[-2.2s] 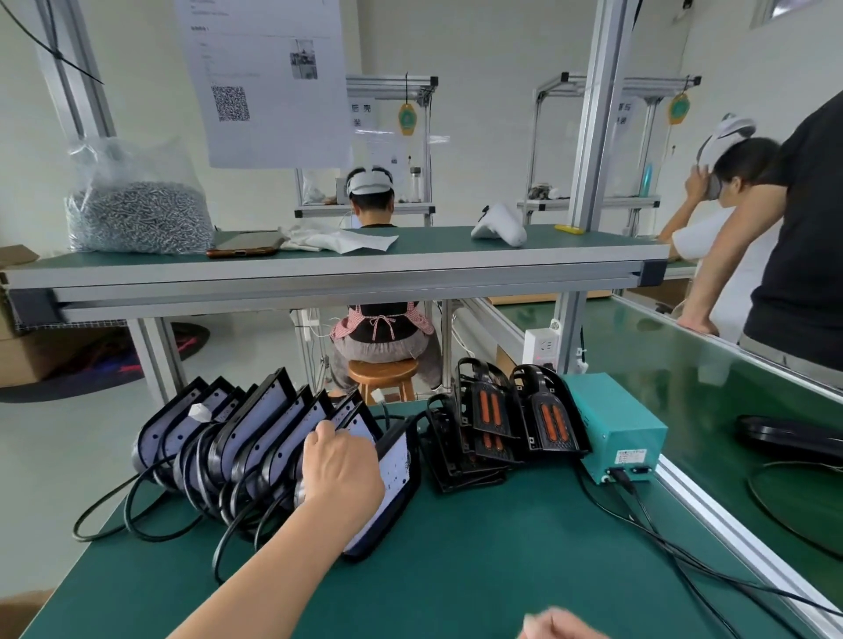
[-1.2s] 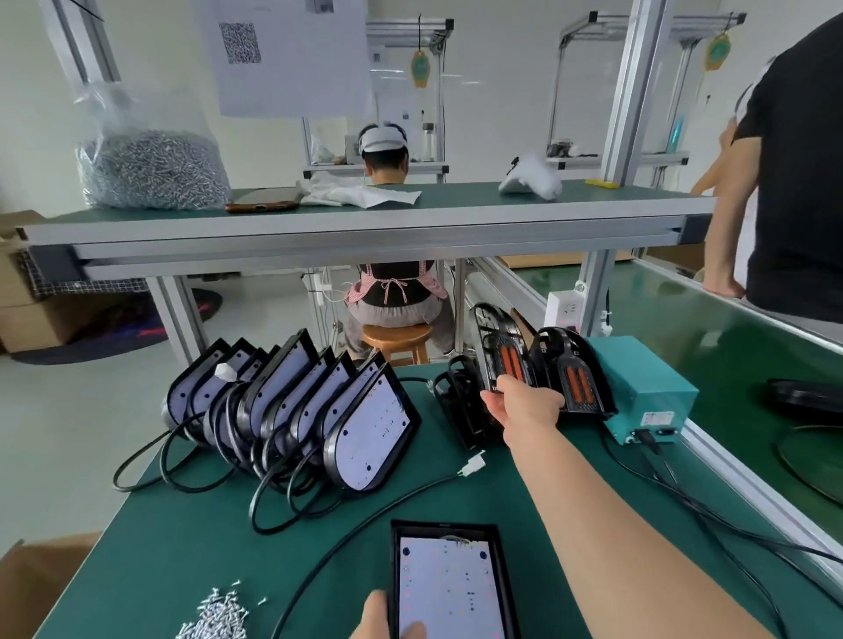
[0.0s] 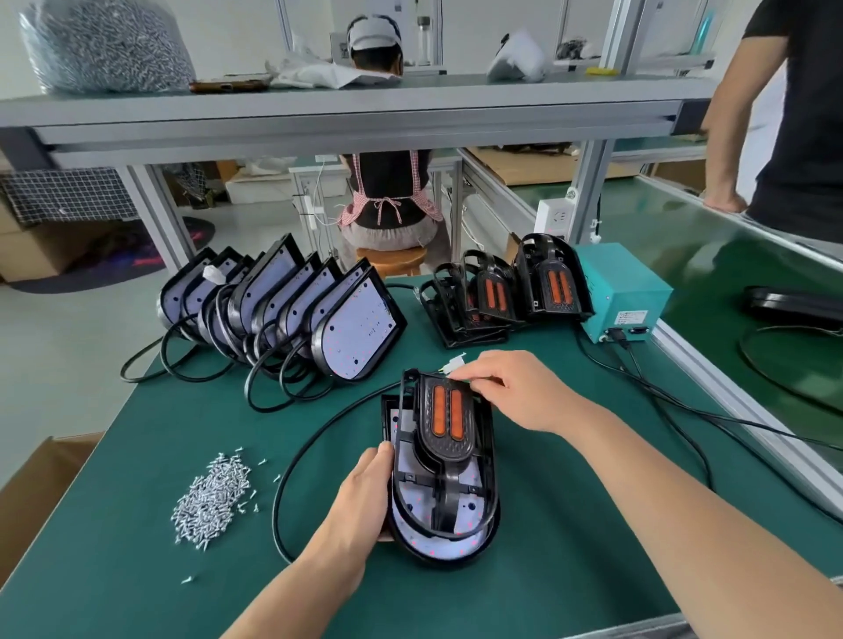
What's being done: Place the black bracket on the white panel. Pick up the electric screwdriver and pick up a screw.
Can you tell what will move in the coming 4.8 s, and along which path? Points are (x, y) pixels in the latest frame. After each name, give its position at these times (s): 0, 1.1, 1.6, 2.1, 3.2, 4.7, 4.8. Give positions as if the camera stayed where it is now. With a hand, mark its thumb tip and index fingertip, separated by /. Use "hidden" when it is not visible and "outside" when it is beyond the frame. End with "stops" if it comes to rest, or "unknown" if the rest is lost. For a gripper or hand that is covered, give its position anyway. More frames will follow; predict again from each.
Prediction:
white LED panel in black housing: (441, 485) (442, 487) (435, 475) (430, 467) (451, 468) stops
black bracket with orange strips: (445, 445) (433, 463) (429, 453) (427, 446) (448, 448) stops
blue and black electric screwdriver: hidden hidden outside outside (556, 408) (562, 375) (562, 364)
left hand: (387, 442)/(411, 466) (423, 441)/(412, 447) unknown
right hand: (479, 378)/(450, 373) (459, 412)/(457, 389) (693, 407)/(676, 398) outside (529, 406)/(575, 394) (573, 334)/(556, 350) (571, 323)/(555, 338)

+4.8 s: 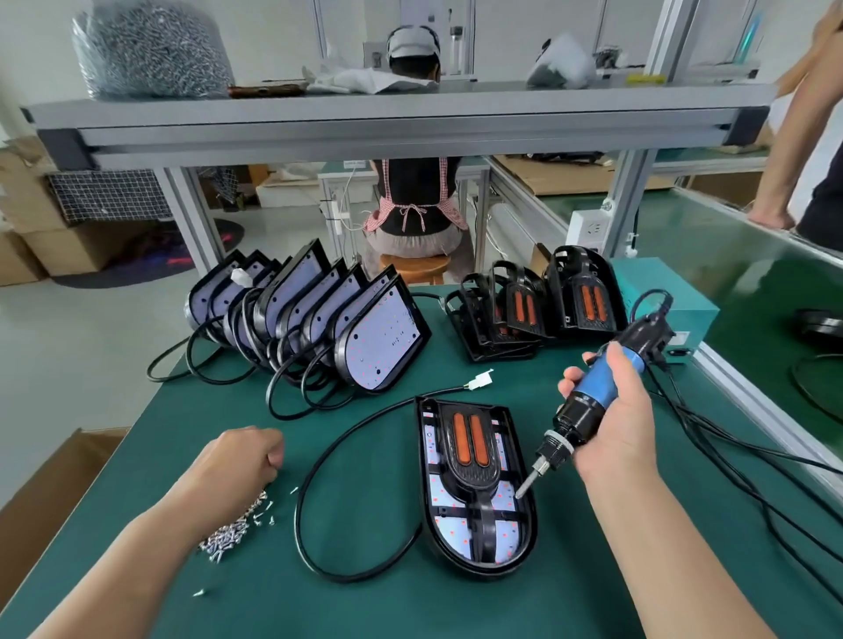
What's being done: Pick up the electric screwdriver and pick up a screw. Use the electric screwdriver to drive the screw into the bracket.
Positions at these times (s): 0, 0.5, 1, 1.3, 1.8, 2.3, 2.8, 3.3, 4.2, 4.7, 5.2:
blue and black electric screwdriver: (599, 387) (593, 364) (587, 334) (567, 271) (591, 283) (605, 290) (612, 300) (622, 286) (572, 305) (565, 306) (548, 308)
small silver screw: hidden hidden (426, 429) (445, 413) (444, 401) (453, 403) (461, 395) (500, 403) (506, 422) stops
left hand: (266, 466)/(276, 465) (288, 451)/(289, 456) (396, 414)/(408, 425) (434, 403)/(445, 410) (439, 412)/(451, 401) (452, 416)/(458, 404) (455, 402)/(460, 395) (460, 412)/(411, 383) (483, 439)/(431, 393) stops
right hand: (609, 343)/(590, 358) (580, 324)/(579, 331) (572, 292)/(576, 302) (538, 233)/(551, 242) (566, 246)/(578, 252) (583, 250)/(592, 257) (592, 260)/(608, 269) (595, 260)/(611, 269) (537, 285)/(560, 284) (531, 288)/(553, 285) (512, 302)/(532, 286)

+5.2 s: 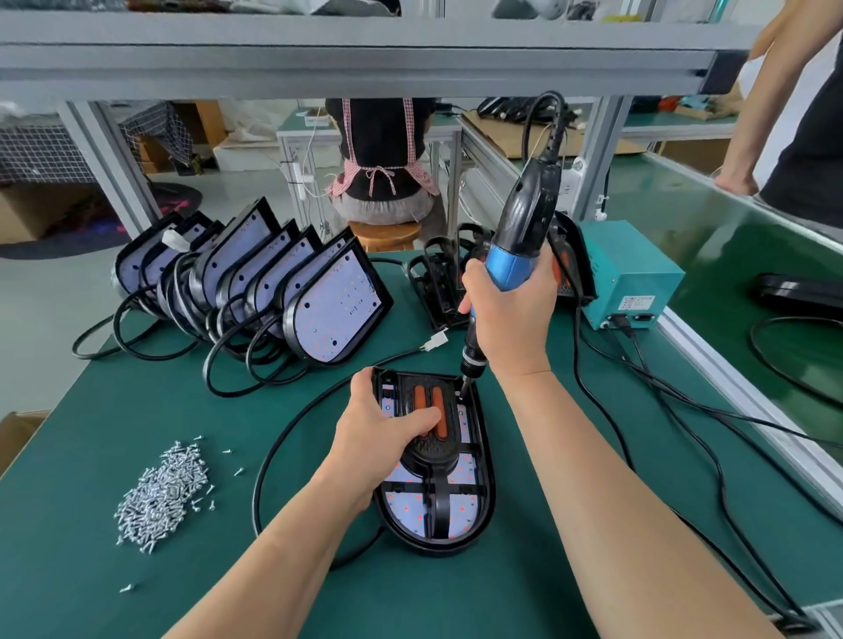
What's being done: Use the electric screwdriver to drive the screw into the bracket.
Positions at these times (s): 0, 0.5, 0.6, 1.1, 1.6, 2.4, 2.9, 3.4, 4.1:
blue and black electric screwdriver: (508, 269) (537, 243) (566, 229) (593, 360) (595, 381) (595, 343) (617, 333) stops
small silver screw: hidden hidden hidden hidden hidden (437, 449) (450, 443) stops
left hand: (440, 412)/(386, 367) (443, 413)/(391, 370) (442, 413)/(394, 372) (387, 383)/(359, 371) (213, 456)/(231, 444) (426, 443)/(439, 437) (446, 449)/(455, 441) (444, 451)/(452, 439) (451, 450)/(463, 430)
right hand: (473, 264)/(494, 247) (482, 237)/(506, 224) (513, 211)/(536, 203) (614, 317)/(571, 326) (615, 344)/(577, 348) (596, 289)/(578, 298) (611, 280)/(603, 289) (612, 283)/(606, 291) (605, 290)/(610, 299)

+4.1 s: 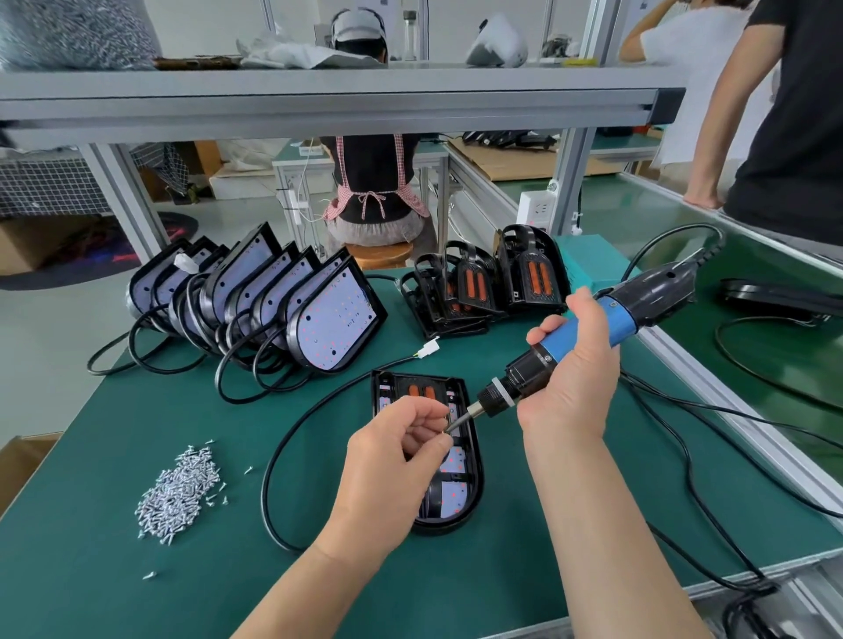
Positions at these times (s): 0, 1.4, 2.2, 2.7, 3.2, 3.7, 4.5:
blue and black electric screwdriver: (581, 333) (536, 345) (531, 345) (517, 348) (570, 352) (551, 371) (528, 332)
small silver screw: (445, 431) (459, 471) (457, 474) (457, 475) hidden hidden hidden
left hand: (442, 438)/(451, 417) (429, 421)/(387, 404) (431, 421)/(391, 403) (432, 421)/(395, 403) (411, 403)/(363, 390) (249, 474)/(239, 470) (369, 448)/(365, 433)
right hand: (568, 291)/(574, 299) (504, 317)/(511, 320) (492, 326)/(504, 329) (475, 336)/(480, 325) (563, 305)/(554, 317) (563, 331)/(540, 346) (529, 283)/(517, 299)

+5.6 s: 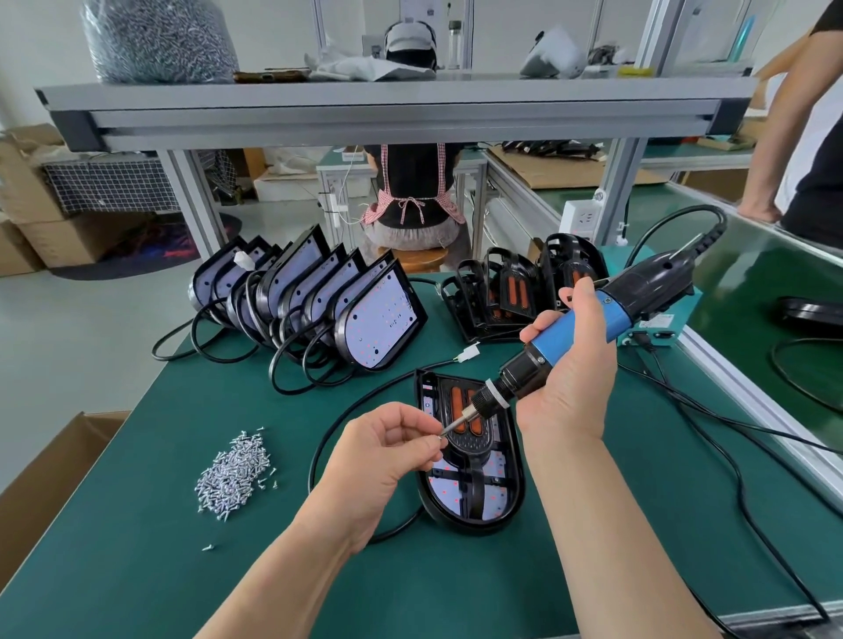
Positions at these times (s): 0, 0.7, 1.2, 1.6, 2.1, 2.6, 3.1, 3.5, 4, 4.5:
blue and black electric screwdriver: (576, 332) (573, 331) (574, 325) (525, 335) (499, 338) (483, 340) (485, 347) (517, 330) (594, 378) (585, 395)
small silver screw: (441, 435) (440, 433) (444, 437) (443, 462) (437, 471) (433, 472) (435, 472) hidden hidden hidden
left hand: (436, 445)/(440, 433) (434, 439)/(438, 410) (396, 402)/(397, 396) (456, 407)/(417, 428) (453, 411)/(414, 426) (443, 417)/(404, 426) (447, 413)/(418, 427) (461, 407)/(424, 422) (275, 461)/(298, 457) (266, 483)/(281, 485)
right hand: (572, 281)/(561, 291) (566, 283)/(560, 294) (566, 278)/(564, 289) (497, 296)/(503, 304) (465, 307)/(474, 318) (443, 322)/(458, 338) (451, 320)/(448, 312) (492, 297)/(485, 301) (613, 339)/(584, 351) (606, 360)/(572, 369)

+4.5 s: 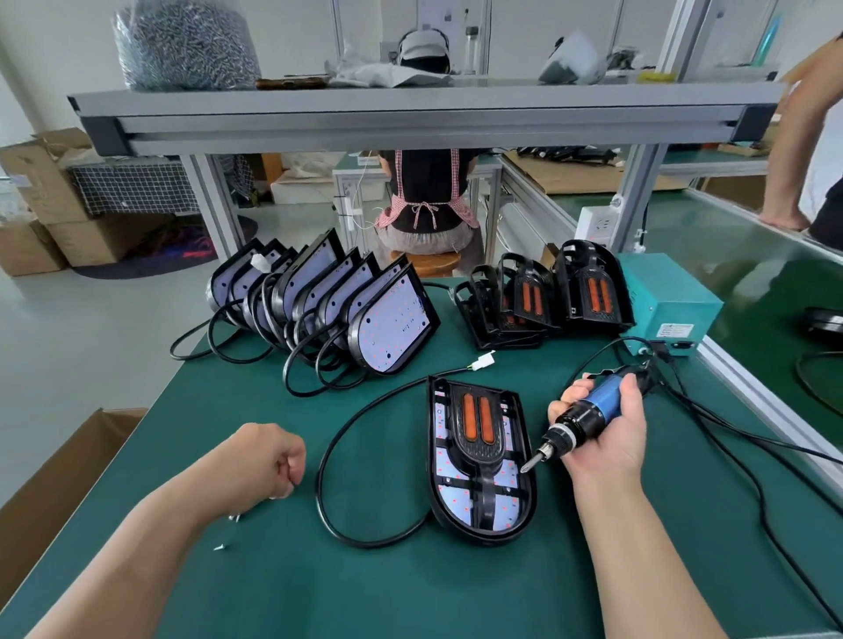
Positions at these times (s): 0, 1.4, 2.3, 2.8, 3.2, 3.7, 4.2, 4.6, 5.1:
blue and black electric screwdriver: (599, 404) (570, 350) (569, 349) (564, 349) (565, 347) (587, 307) (533, 276) (504, 276) (487, 275)
small silver screw: hidden (455, 401) (447, 386) (454, 383) (461, 381) (457, 379) (442, 385) stops
left hand: (277, 484)/(292, 487) (450, 405)/(452, 402) (445, 391)/(447, 389) (452, 389)/(454, 389) (458, 392)/(468, 380) (466, 405)/(425, 381) (473, 402)/(418, 389) (472, 410)/(446, 397) (468, 402)/(426, 390)
right hand: (622, 369)/(586, 377) (570, 309)/(574, 322) (556, 315)/(560, 326) (555, 315)/(554, 329) (556, 312)/(555, 327) (579, 272)/(583, 279) (509, 251)/(519, 255) (477, 254)/(490, 256) (457, 258)/(471, 258)

